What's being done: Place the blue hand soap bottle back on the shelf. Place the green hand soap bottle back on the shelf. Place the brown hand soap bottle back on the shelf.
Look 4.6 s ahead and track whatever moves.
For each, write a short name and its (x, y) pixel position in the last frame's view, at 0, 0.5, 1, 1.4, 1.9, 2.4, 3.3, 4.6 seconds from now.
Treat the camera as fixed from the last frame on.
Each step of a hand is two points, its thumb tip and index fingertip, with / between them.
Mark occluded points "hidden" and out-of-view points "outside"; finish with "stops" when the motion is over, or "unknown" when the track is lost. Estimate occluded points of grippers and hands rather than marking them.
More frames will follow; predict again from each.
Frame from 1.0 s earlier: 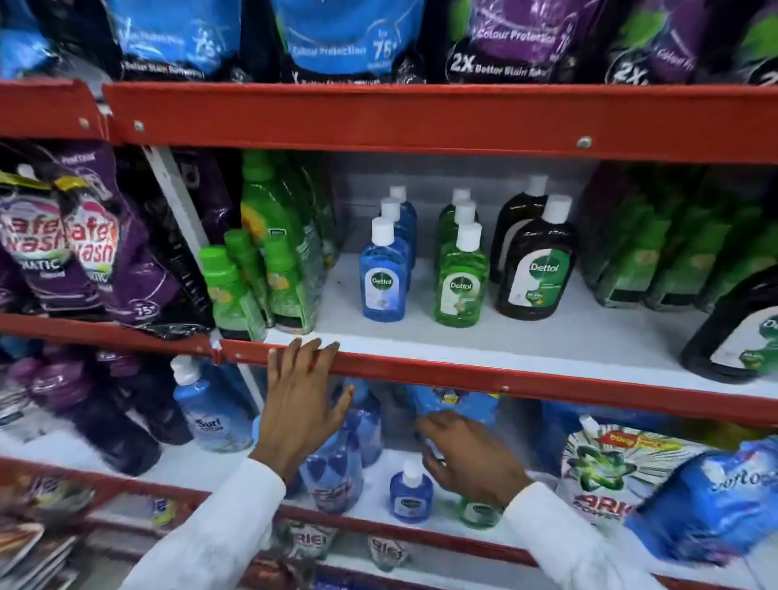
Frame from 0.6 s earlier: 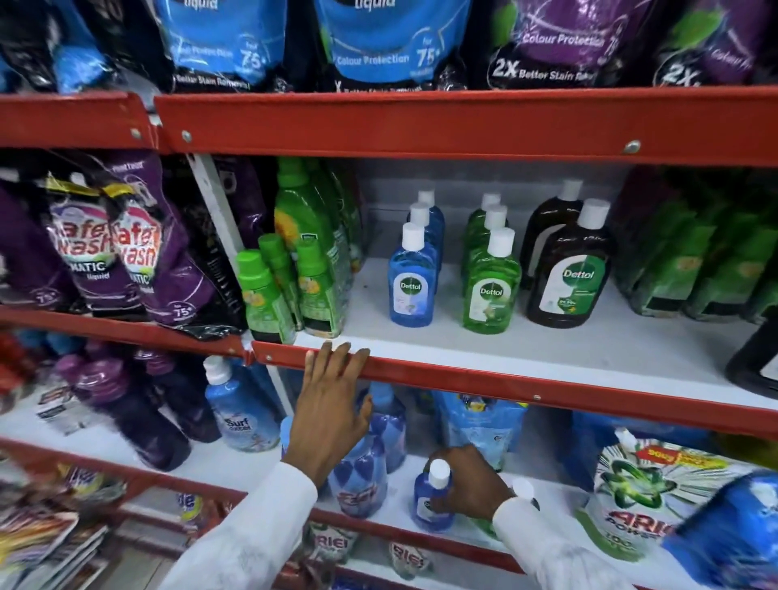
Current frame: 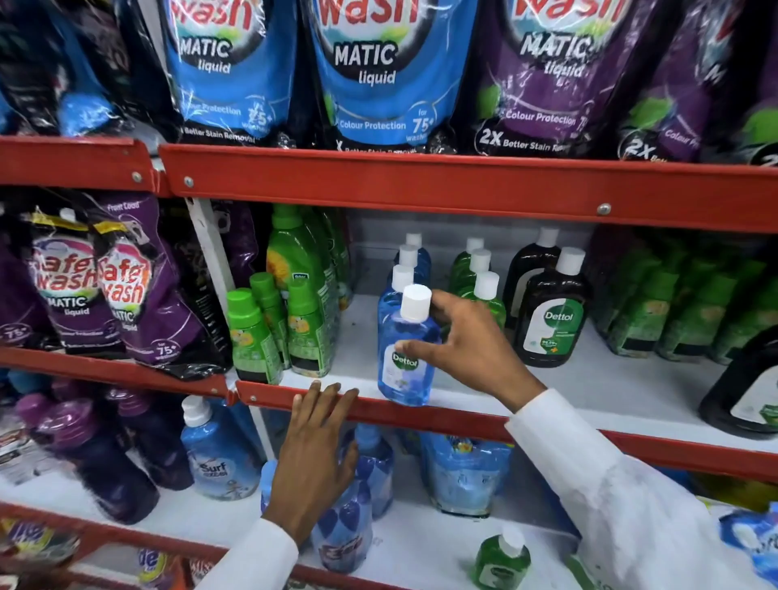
small blue Dettol bottle: (407, 352) (386, 346) stops
small green Dettol bottle: (501, 563) (501, 563) (501, 563) (502, 555) (526, 431) (482, 356) (491, 355) (491, 355)
large brown Dettol bottle: (748, 389) (748, 389) (748, 389) (748, 389) (748, 389) (748, 389) outside (600, 359)
left hand: (352, 444)/(351, 392) (358, 450)/(348, 389) (430, 448)/(427, 395) (436, 459)/(432, 402) (428, 459)/(434, 406) (429, 468)/(432, 405) (524, 459)/(522, 414) (526, 431)/(520, 392)
right hand: (397, 351)/(409, 312) (378, 342)/(384, 298) (496, 455)/(491, 432) (507, 569)/(503, 542) (527, 443)/(524, 395) (475, 359)/(481, 318) (685, 386)/outside (541, 384)/(614, 359)

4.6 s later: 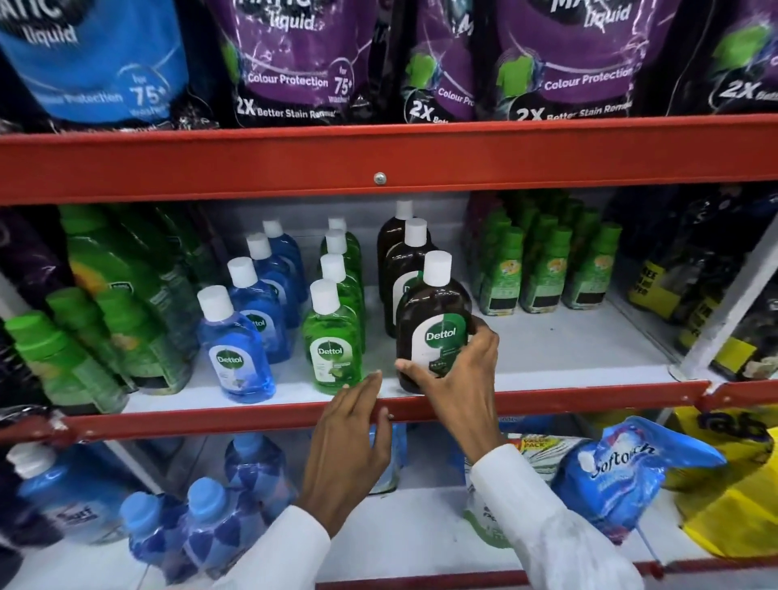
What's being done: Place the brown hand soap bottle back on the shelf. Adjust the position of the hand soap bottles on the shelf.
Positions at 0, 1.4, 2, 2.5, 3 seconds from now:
small blue Dettol bottle: (235, 352) (235, 352) (235, 352) (235, 352) (250, 350)
small green Dettol bottle: (332, 344) (332, 344) (341, 344) (349, 341) (349, 341)
left hand: (385, 412)/(379, 374) (337, 382)/(338, 371) (327, 374)/(324, 356) (219, 381)/(206, 362) (239, 383)/(224, 352)
right hand: (396, 362)/(465, 326) (439, 364)/(447, 352) (362, 369)/(363, 352) (322, 381)/(319, 364) (271, 379)/(273, 360)

